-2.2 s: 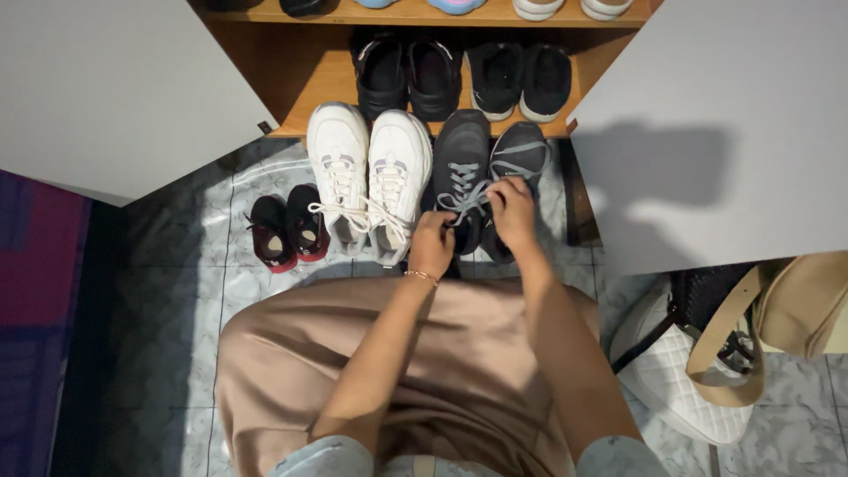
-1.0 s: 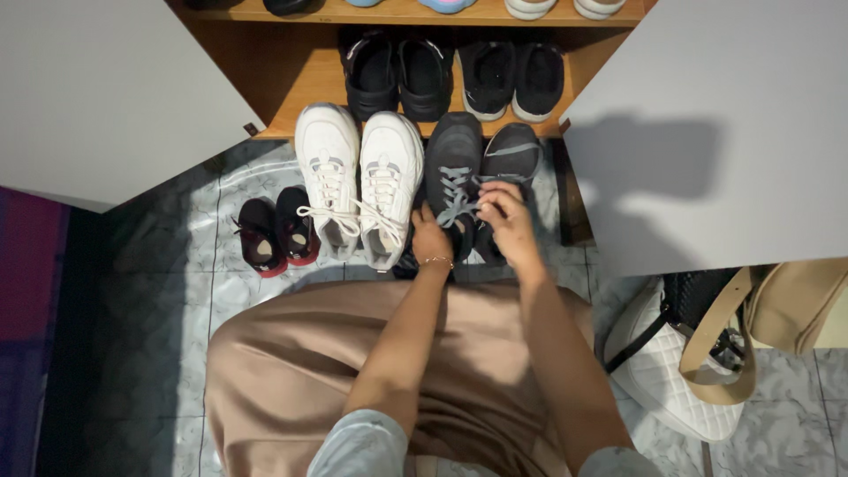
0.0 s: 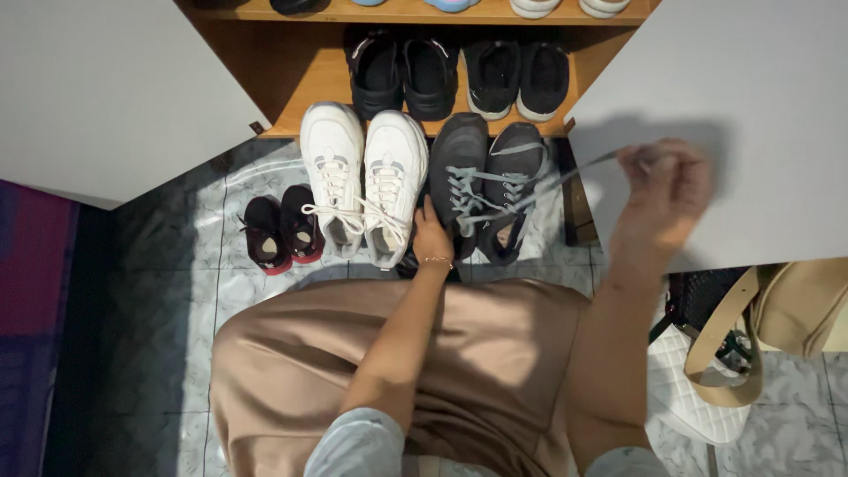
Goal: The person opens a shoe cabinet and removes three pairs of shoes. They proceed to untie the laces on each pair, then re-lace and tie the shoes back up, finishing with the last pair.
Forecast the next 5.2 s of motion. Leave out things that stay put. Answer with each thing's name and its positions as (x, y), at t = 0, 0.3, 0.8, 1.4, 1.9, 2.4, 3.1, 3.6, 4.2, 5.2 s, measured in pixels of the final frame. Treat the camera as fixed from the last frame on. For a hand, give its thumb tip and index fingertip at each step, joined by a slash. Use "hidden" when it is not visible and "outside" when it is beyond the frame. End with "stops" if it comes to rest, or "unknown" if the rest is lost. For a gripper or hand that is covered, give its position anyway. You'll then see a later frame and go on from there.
dark gray sneaker: (458, 183) (454, 183) (454, 184) (450, 185) (454, 186) (454, 187) (455, 186) (456, 186) (454, 184) (460, 202)
left hand: (449, 225)/(424, 197) (454, 220)/(451, 197) (458, 219)/(458, 205) (457, 217)/(457, 205) (457, 217)/(453, 203) (455, 216)/(454, 204) (449, 216)/(452, 210) (443, 208)/(440, 206) (451, 194)/(448, 195) (439, 129)/(429, 116)
right hand: (665, 158)/(661, 156) (533, 188)/(534, 173) (470, 206)/(473, 202) (640, 169)/(642, 161) (482, 209)/(490, 193) (534, 189)/(546, 176) (467, 213)/(470, 209) (472, 212)/(476, 206) (470, 211)/(476, 204) (593, 157)/(598, 139)

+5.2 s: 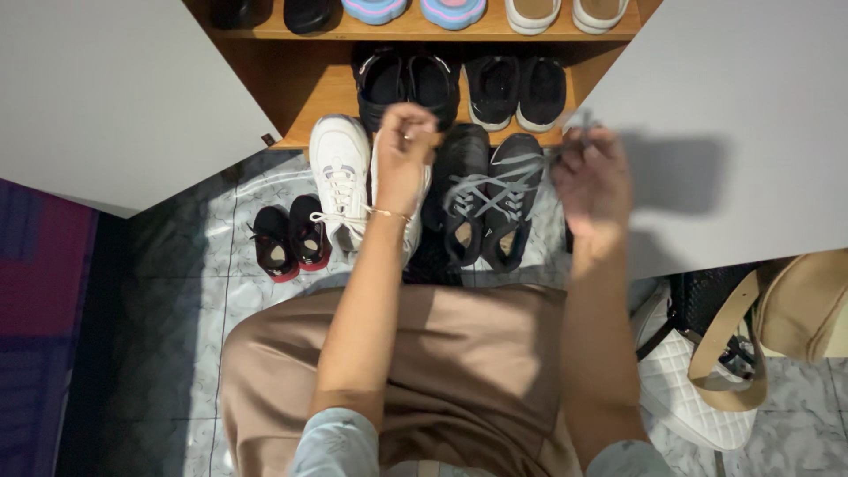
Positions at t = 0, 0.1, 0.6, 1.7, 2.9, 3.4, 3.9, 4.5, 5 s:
dark gray sneaker: (464, 195) (466, 212) (467, 198) (447, 189) stops
white sneaker: (415, 212) (415, 212) (415, 212) (383, 197) (382, 198) (389, 199) (409, 189) (406, 195) (401, 191)
left hand: (443, 129)/(434, 117) (499, 172)/(491, 136) (478, 201)/(460, 147) (365, 217)/(366, 205) (390, 220)/(385, 217) (379, 203)/(384, 193) (401, 231)/(403, 223) (361, 185)/(361, 183) (361, 175)/(359, 145)
right hand: (589, 154)/(593, 136) (587, 142)/(588, 120) (608, 126)/(630, 84) (418, 225)/(420, 218) (485, 201)/(482, 202) (460, 202)/(457, 182) (421, 229)/(420, 223) (503, 184)/(504, 184) (418, 225)/(416, 207)

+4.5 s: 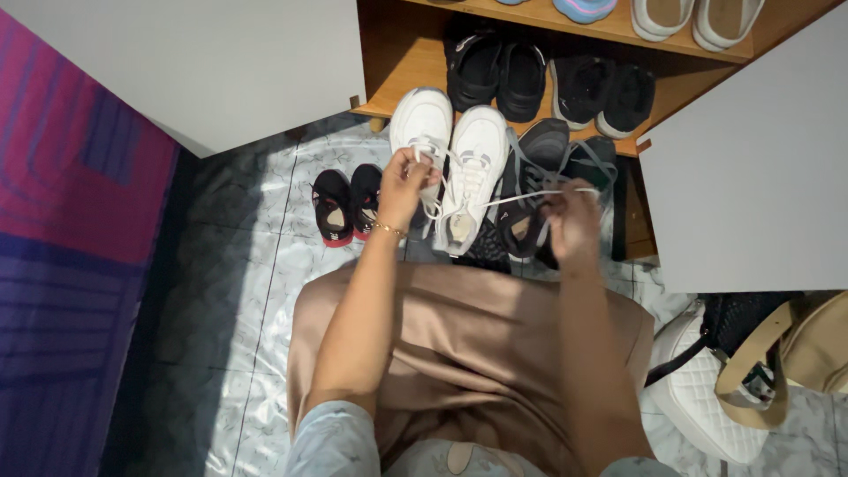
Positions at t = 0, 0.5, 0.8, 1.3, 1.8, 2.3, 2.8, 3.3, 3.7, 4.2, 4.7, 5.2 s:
white sneaker: (421, 146) (421, 146) (421, 146) (420, 157) (418, 158) (417, 158) (418, 156) (418, 152) (422, 152) (422, 157) (410, 161) (405, 147)
left hand: (426, 162)/(425, 160) (437, 151)/(441, 121) (431, 149)/(435, 132) (403, 190)/(401, 186) (408, 190)/(404, 182) (408, 173)/(402, 171) (407, 186)/(409, 178) (411, 191)/(413, 188) (415, 190)/(415, 182) (418, 168)/(409, 165) (380, 144)/(370, 107) (321, 180)/(318, 172)
right hand: (569, 184)/(569, 184) (477, 212)/(480, 193) (438, 201)/(439, 196) (429, 204)/(433, 201) (461, 175)/(452, 173) (502, 160)/(496, 167) (456, 182)/(464, 161) (427, 197)/(427, 193) (430, 193)/(430, 185) (452, 167)/(457, 156) (506, 126)/(526, 99) (364, 195)/(366, 191)

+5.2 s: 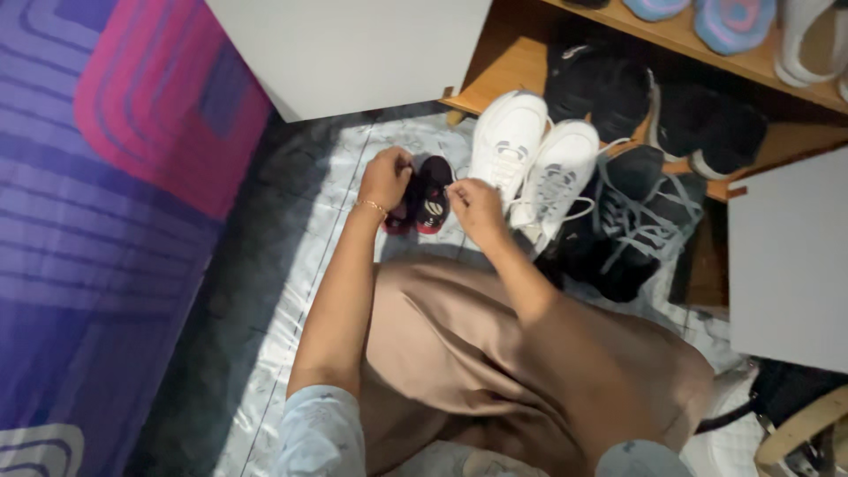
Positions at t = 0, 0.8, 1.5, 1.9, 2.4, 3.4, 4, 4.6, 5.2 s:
small black and red shoe: (401, 209) (401, 209) (401, 209) (401, 209) (401, 209) (401, 209) (401, 209) (398, 192) (401, 195)
left hand: (407, 170)/(406, 161) (422, 203)/(422, 189) (443, 186)/(442, 187) (438, 138)/(441, 138) (427, 176)/(427, 178) (426, 175)/(421, 169) (401, 148)/(398, 147) (400, 197)/(393, 185) (401, 182)/(397, 183)
right hand: (449, 192)/(451, 190) (449, 179)/(445, 180) (475, 181)/(470, 182) (478, 168)/(471, 161) (443, 184)/(440, 184) (445, 181)/(442, 171) (498, 163)/(499, 142) (410, 180)/(404, 170) (416, 185)/(412, 180)

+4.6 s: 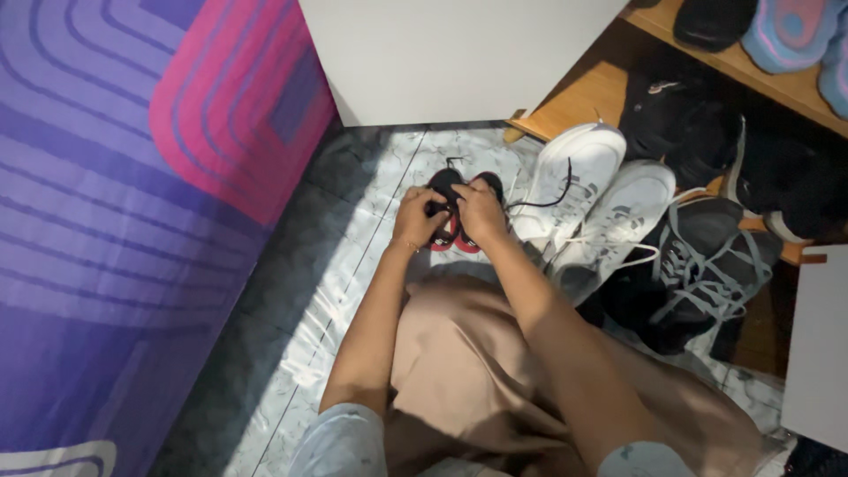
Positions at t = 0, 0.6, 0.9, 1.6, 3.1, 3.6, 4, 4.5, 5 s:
left hand: (444, 216)/(440, 202) (445, 198)/(441, 198) (443, 197)/(439, 199) (400, 174)/(399, 174) (435, 203)/(438, 207) (438, 206)/(435, 211) (436, 174)/(433, 170) (516, 209)/(516, 184) (651, 325)/(665, 310)
right hand: (459, 200)/(454, 189) (463, 206)/(460, 200) (465, 201)/(466, 197) (516, 190)/(516, 188) (464, 206)/(464, 203) (481, 201)/(476, 192) (502, 188)/(513, 168) (599, 271)/(617, 247) (724, 357)/(724, 350)

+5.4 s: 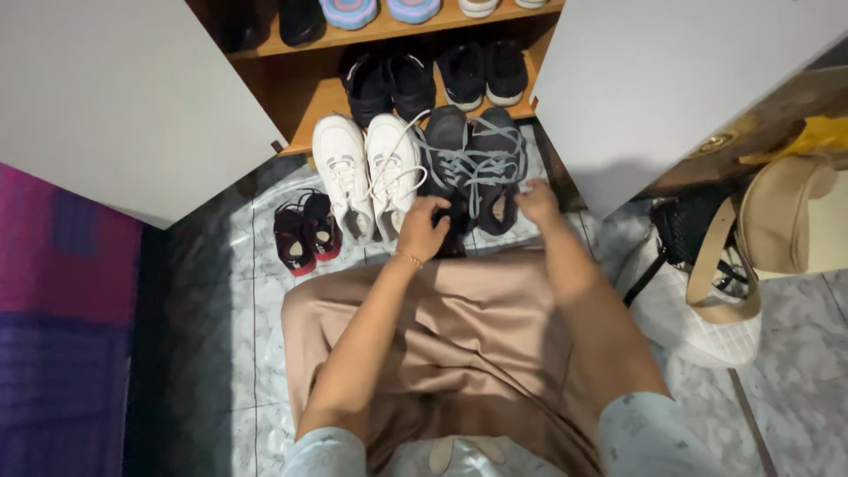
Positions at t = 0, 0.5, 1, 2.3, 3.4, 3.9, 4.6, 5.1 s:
dark gray sneaker: (498, 171) (497, 170) (517, 142) (425, 160) (419, 93) (416, 152) (429, 172) (429, 173)
left hand: (446, 218)/(445, 205) (453, 231)/(453, 219) (472, 226)/(469, 206) (347, 149)/(343, 127) (361, 235)/(368, 246) (371, 203)/(360, 185) (432, 231)/(404, 191) (436, 234)/(411, 196)
right hand: (515, 192)/(528, 178) (509, 196)/(521, 190) (543, 180)/(550, 172) (469, 195)/(480, 192) (457, 131)/(470, 130) (443, 182)/(455, 179) (426, 170)/(425, 154) (426, 185)/(426, 180)

